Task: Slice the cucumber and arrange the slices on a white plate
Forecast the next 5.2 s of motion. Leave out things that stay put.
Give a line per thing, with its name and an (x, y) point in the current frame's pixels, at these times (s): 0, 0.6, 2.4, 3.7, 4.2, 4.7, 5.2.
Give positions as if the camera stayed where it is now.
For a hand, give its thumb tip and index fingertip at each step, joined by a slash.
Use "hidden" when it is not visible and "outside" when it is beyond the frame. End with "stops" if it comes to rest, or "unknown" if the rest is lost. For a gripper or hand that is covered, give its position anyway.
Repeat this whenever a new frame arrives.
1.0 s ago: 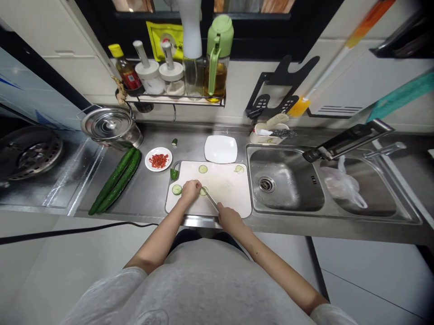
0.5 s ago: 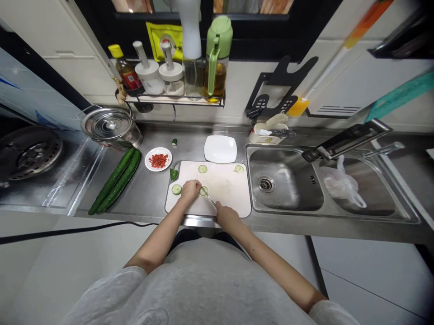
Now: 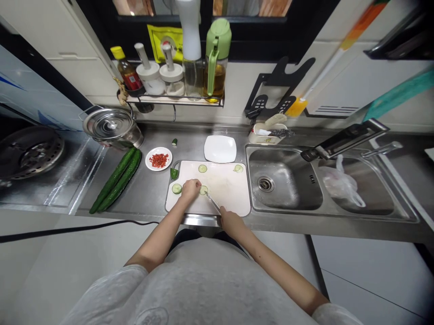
cleaver with black handle: (216, 207) (221, 211) (226, 206) (231, 205) (231, 204) (228, 203) (218, 205)
round cucumber slice: (203, 190) (204, 190) (177, 187) stops
round cucumber slice: (202, 168) (202, 168) (202, 168) (204, 168) (204, 171) (204, 187) (204, 189)
left hand: (198, 186)/(200, 187) (201, 188)/(201, 186) (172, 186)/(172, 185) (204, 168)/(204, 162) (201, 170)/(203, 168) (200, 183)/(203, 182) (199, 185)/(202, 185)
right hand: (225, 218)/(221, 213) (229, 222)/(226, 218) (229, 209)/(227, 206) (235, 211)/(233, 207) (235, 211)/(234, 208) (232, 211)/(231, 209) (224, 212)/(222, 210)

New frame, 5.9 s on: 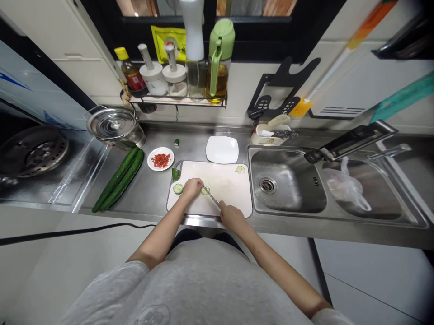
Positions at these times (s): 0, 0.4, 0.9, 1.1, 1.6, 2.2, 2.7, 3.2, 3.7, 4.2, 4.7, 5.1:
cleaver with black handle: (216, 202) (216, 202) (215, 203) (215, 203) (217, 206) (223, 213) (226, 211) (248, 197) (246, 194) (246, 189) (243, 187) (239, 184)
round cucumber slice: (205, 190) (205, 190) (205, 190) (205, 191) (205, 190) (205, 190) (206, 191) (206, 190) (206, 190) (206, 190) (207, 190) (187, 187)
left hand: (200, 186)/(203, 186) (200, 186)/(203, 186) (200, 186)/(203, 185) (200, 186)/(203, 186) (200, 186)/(203, 185) (200, 186)/(203, 186) (200, 186)/(203, 186) (200, 186)/(203, 186) (200, 187)/(203, 186) (201, 186)/(204, 186) (204, 188)/(205, 186) (183, 185)/(185, 183)
right hand: (224, 212)/(221, 208) (224, 212)/(220, 208) (223, 211)/(219, 207) (222, 211)/(219, 207) (226, 215)/(222, 211) (231, 222)/(228, 218) (232, 219)/(231, 216) (248, 196)/(246, 200) (248, 192)/(248, 194) (248, 191)/(251, 191) (246, 189)/(252, 185) (242, 187)/(247, 182)

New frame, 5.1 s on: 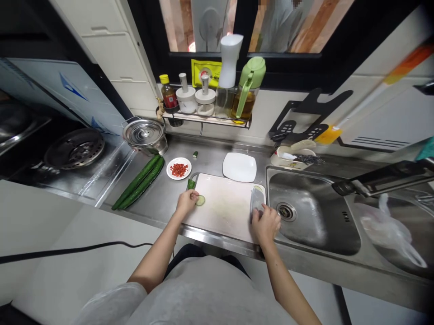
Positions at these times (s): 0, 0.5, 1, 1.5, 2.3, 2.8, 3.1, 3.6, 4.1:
cleaver with black handle: (257, 208) (265, 216) stops
white square plate: (239, 167) (239, 167) (239, 167) (239, 167) (240, 168) (240, 176) (236, 190) (227, 207) (226, 209)
round cucumber slice: (200, 200) (192, 200) stops
left hand: (197, 198)/(199, 196) (188, 197)/(190, 195) (197, 184)/(197, 181) (222, 172)/(219, 166) (223, 172)/(224, 170) (220, 180)/(220, 178) (213, 196)/(215, 193) (206, 213)/(207, 209) (204, 214)/(206, 211)
right hand: (257, 210)/(263, 205) (253, 208)/(257, 203) (259, 200)/(262, 196) (260, 177)/(261, 174) (257, 179)/(257, 176) (259, 187)/(259, 185) (255, 203)/(256, 201) (247, 219)/(247, 217) (245, 220)/(245, 218)

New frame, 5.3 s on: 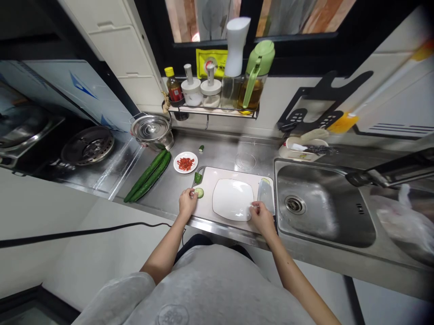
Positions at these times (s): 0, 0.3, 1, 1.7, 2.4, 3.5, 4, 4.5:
round cucumber slice: (199, 192) (199, 192) (224, 199) (227, 199) (230, 200) (234, 184) stops
left hand: (196, 193)/(195, 191) (196, 192)/(195, 191) (223, 198)/(220, 196) (225, 193)/(227, 203) (231, 194)/(229, 195) (236, 185)/(233, 182) (232, 185)/(230, 180) (231, 186)/(230, 181)
right hand: (252, 207)/(251, 204) (253, 208)/(252, 206) (233, 197)/(230, 195) (234, 199)/(231, 199) (234, 199)/(233, 201) (238, 189)/(235, 190) stops

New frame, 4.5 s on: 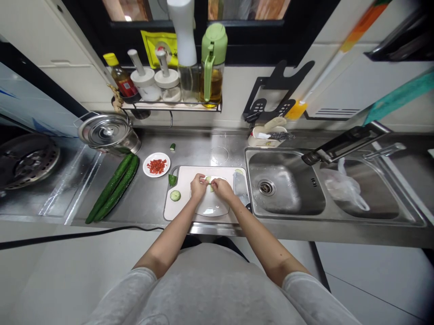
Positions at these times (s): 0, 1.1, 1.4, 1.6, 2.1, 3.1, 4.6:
round cucumber slice: (208, 181) (210, 187) (210, 189) (210, 191) (208, 193) (209, 183) (210, 181)
left hand: (207, 182)/(205, 177) (208, 184)/(207, 184) (208, 185)/(208, 188) (207, 187)/(208, 189) (206, 190)/(207, 191) (207, 182)/(207, 182) (209, 180)/(208, 173)

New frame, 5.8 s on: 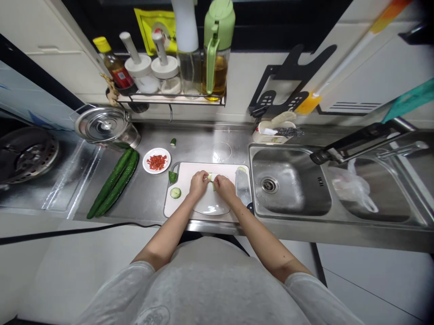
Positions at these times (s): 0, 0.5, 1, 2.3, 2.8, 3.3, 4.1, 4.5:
left hand: (209, 179)/(209, 177) (208, 180)/(209, 177) (207, 180)/(208, 176) (206, 177)/(207, 174) (205, 178)/(207, 174) (207, 177)/(208, 175) (174, 191)/(172, 185) (175, 197)/(172, 188)
right hand: (216, 180)/(215, 182) (217, 182)/(218, 184) (217, 182)/(218, 185) (214, 184)/(215, 183) (215, 183)/(217, 185) (215, 182)/(217, 185) (241, 188)/(240, 192) (233, 195)/(232, 199)

